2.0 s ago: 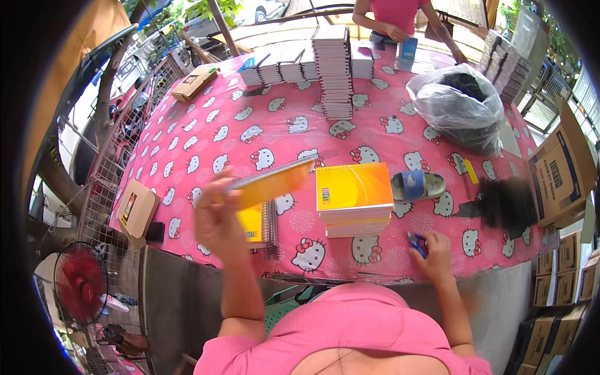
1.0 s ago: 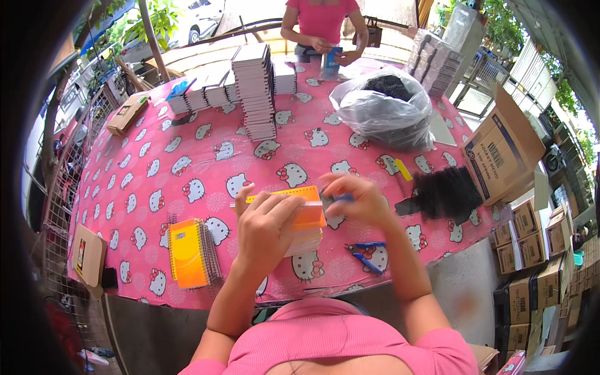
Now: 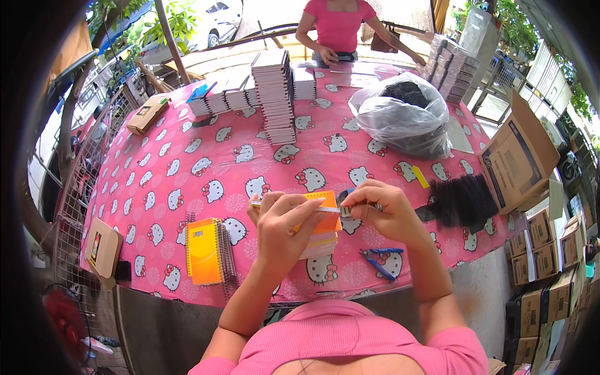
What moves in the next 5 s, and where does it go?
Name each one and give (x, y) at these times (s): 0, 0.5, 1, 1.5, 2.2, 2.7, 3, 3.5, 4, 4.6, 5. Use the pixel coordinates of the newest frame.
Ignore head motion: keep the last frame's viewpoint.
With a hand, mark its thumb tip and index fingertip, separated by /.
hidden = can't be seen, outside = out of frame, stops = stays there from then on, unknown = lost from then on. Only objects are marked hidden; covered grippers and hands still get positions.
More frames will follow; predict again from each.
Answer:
blue-handled cutting pliers: (379, 260) (379, 260) (379, 260) (379, 260) (372, 244) (357, 223) (361, 226) (372, 256) (373, 264) stops
blue-strapped slipper: (354, 203) (354, 203) (354, 203) (354, 203) (354, 203) (354, 203) (354, 203) (354, 203) (370, 160) (327, 174) (322, 170)
black spiral binding coil: (361, 210) (357, 212) (353, 211) (356, 211) (356, 186) (362, 182) (356, 182) (364, 194) (372, 205) (326, 200) (322, 198)
left hand: (319, 215)/(318, 202) (317, 218)/(309, 207) (318, 217)/(310, 209) (320, 218)/(311, 209) (323, 204)/(324, 190) (324, 204)/(325, 191) (325, 205)/(325, 194) (323, 210)/(327, 201) (318, 210)/(308, 198) (285, 203)/(277, 188) (276, 205)/(268, 186)
right hand: (350, 215)/(346, 202) (337, 214)/(342, 205) (341, 216)/(343, 204) (336, 217)/(336, 202) (366, 248)/(375, 230) (340, 226)/(357, 199) (338, 225)/(354, 205) (361, 258)/(375, 238) (372, 182)/(373, 162) (352, 178)/(345, 166) (337, 177)/(329, 160)

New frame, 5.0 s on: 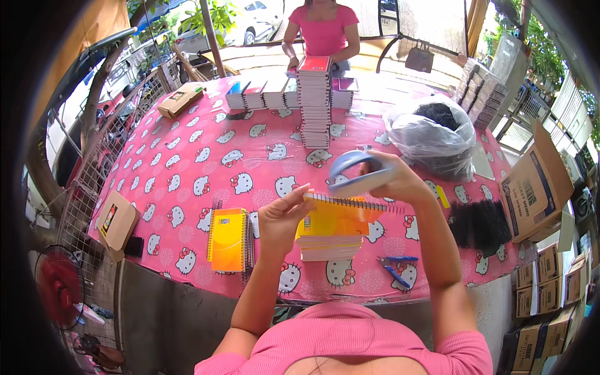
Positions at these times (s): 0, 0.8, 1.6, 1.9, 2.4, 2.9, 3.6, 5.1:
blue-handled cutting pliers: (394, 268) (394, 268) (392, 266) (379, 270) (353, 269) (398, 269) stops
blue-strapped slipper: (361, 175) (390, 212) stops
yellow-orange notebook: (339, 216) (328, 206) (334, 203) (335, 215) (332, 216) (213, 239) (227, 239) (235, 226)
black spiral binding coil: (354, 202) (347, 209) (346, 202) (353, 219) (349, 217) (195, 239) (209, 238) (243, 229)
left hand: (310, 203)/(305, 184) (332, 234)/(332, 231) (332, 230)/(328, 224) (340, 246)/(338, 239) (327, 247)/(322, 249) (201, 264)/(201, 263) (196, 261)/(209, 254) (191, 255)/(191, 238)
right hand: (370, 185)/(364, 168) (358, 242)/(359, 231) (392, 266)/(400, 251) (372, 279)/(382, 255) (357, 276)/(351, 265) (359, 282)/(366, 264) (247, 192)/(239, 208) (351, 202)/(358, 187)

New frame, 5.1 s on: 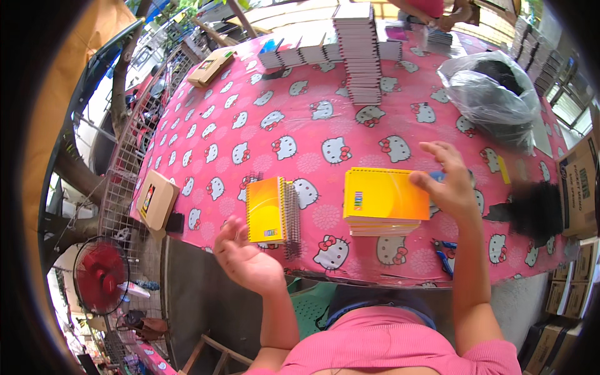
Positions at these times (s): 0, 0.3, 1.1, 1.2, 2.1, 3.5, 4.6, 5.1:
yellow-orange notebook: (386, 194) (400, 190) (409, 186) (420, 194) (400, 191) (412, 203) (416, 202) (409, 200)
black spiral binding coil: hidden hidden hidden hidden hidden (511, 185) (509, 191) (462, 209)
left hand: (226, 243)/(226, 223) (331, 179)/(318, 153) (381, 185)/(381, 158) (384, 183)/(381, 166) (369, 191)/(363, 176) (390, 192)/(389, 185) (404, 197)/(402, 187) (413, 203)/(410, 192)
right hand: (410, 175)/(418, 157) (413, 181)/(420, 166) (398, 195)/(416, 177) (408, 205)/(426, 176) (505, 186)/(529, 173) (496, 188)/(500, 186) (512, 183)/(510, 176) (453, 209)/(453, 196)

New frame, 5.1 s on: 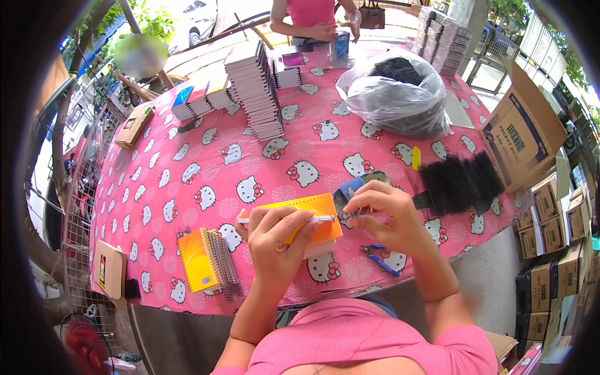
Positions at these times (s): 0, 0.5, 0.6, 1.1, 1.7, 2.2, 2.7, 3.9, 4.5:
blue-handled cutting pliers: (378, 257) (378, 257) (378, 257) (378, 257) (378, 257) (378, 257) (378, 257) (346, 268) (375, 251)
blue-strapped slipper: (359, 189) (359, 189) (359, 189) (359, 189) (364, 166) (334, 164) (331, 154) (362, 201) (362, 201)
yellow-orange notebook: (291, 226) (291, 227) (291, 227) (291, 228) (297, 226) (304, 223) (300, 228) (304, 216) (240, 229)
black spiral binding coil: (366, 215) (348, 217) (348, 217) (368, 218) (375, 223) (318, 215) (305, 212) (324, 217) (238, 226)
left hand: (314, 223)/(307, 214) (313, 226)/(299, 205) (313, 226)/(299, 207) (310, 228)/(297, 215) (312, 229)/(297, 215) (296, 222)/(279, 207) (269, 233)/(257, 216) (325, 251)/(308, 251) (212, 252)/(197, 248)
right hand: (357, 217)/(351, 206) (338, 222)/(338, 208) (335, 217)/(336, 204) (325, 221)/(332, 214) (375, 180)/(380, 168) (344, 165)/(338, 148) (352, 160)/(351, 144) (351, 282)/(351, 252) (373, 263)/(377, 240)

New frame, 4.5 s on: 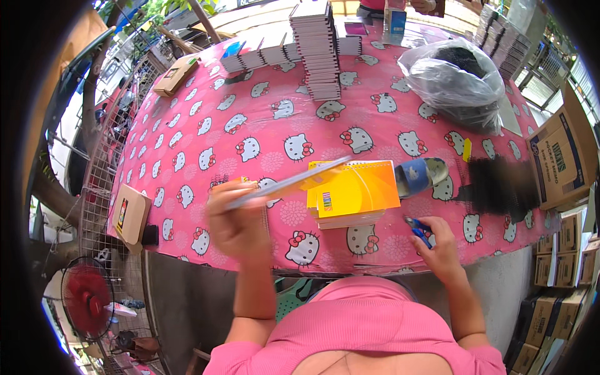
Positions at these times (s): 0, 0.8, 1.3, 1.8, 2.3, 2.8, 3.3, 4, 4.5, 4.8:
blue-strapped slipper: (419, 176) (419, 176) (419, 176) (419, 176) (419, 176) (419, 176) (418, 174) (433, 127) (364, 137) (412, 159)
yellow-orange notebook: (289, 184) (225, 206) stops
yellow-orange notebook: (356, 188) (356, 188) (353, 177) (349, 167) (349, 169) (348, 170) (356, 178) (367, 172) (352, 181) (367, 173)
black spiral binding coil: hidden hidden (441, 183) (409, 176) (412, 168) (406, 170) (412, 181) (410, 165) (377, 170) (386, 161)
left hand: (257, 203)/(241, 196) (337, 161)/(336, 137) (358, 168)/(359, 156) (364, 165)/(362, 151) (369, 168)/(362, 155) (369, 172)/(363, 157) (371, 178)/(366, 160) (352, 168)/(344, 147) (327, 177)/(321, 155) (342, 173)/(332, 159)
right hand: (412, 244)/(419, 221) (463, 171)/(469, 167) (446, 195)/(445, 178) (401, 202)/(405, 151) (403, 173)/(402, 162) (394, 170)/(397, 160) (427, 186)/(432, 162) (414, 150)/(406, 130) (393, 145)/(384, 124) (422, 174)/(425, 155)

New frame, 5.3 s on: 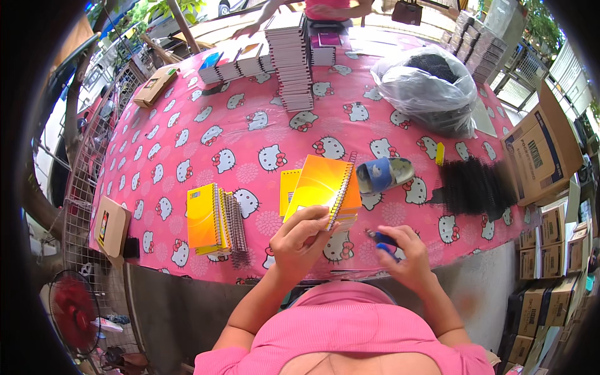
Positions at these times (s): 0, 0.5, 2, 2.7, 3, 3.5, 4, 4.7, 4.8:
blue-handled cutting pliers: (383, 243) (351, 243) (383, 247) stops
yellow-orange notebook: (319, 189) (316, 191) (210, 217) (205, 222) stops
yellow-orange notebook: (291, 187) (291, 187) (291, 187) (324, 186) (324, 180) (324, 192) (322, 196) (319, 198) (317, 200)
black spiral binding coil: (342, 190) (329, 191) (229, 215) (221, 220) stops
black spiral binding coil: hidden hidden hidden hidden (445, 175) (400, 180) (384, 191) (396, 198) (394, 201)
left hand: (334, 225)/(326, 220) (292, 222)/(278, 227) (177, 245)/(190, 230) (333, 169)/(329, 162) (329, 166)/(328, 158) (345, 187)/(340, 182) (345, 190)/(344, 181) (337, 201)/(334, 184) (336, 202)/(332, 186)
right hand: (376, 255)/(384, 230) (356, 251)/(354, 236) (206, 172)/(210, 175) (431, 176)/(444, 174) (445, 174)/(449, 172) (387, 186)/(386, 166) (377, 194)/(368, 179) (369, 189)/(368, 182) (392, 171)/(392, 159)

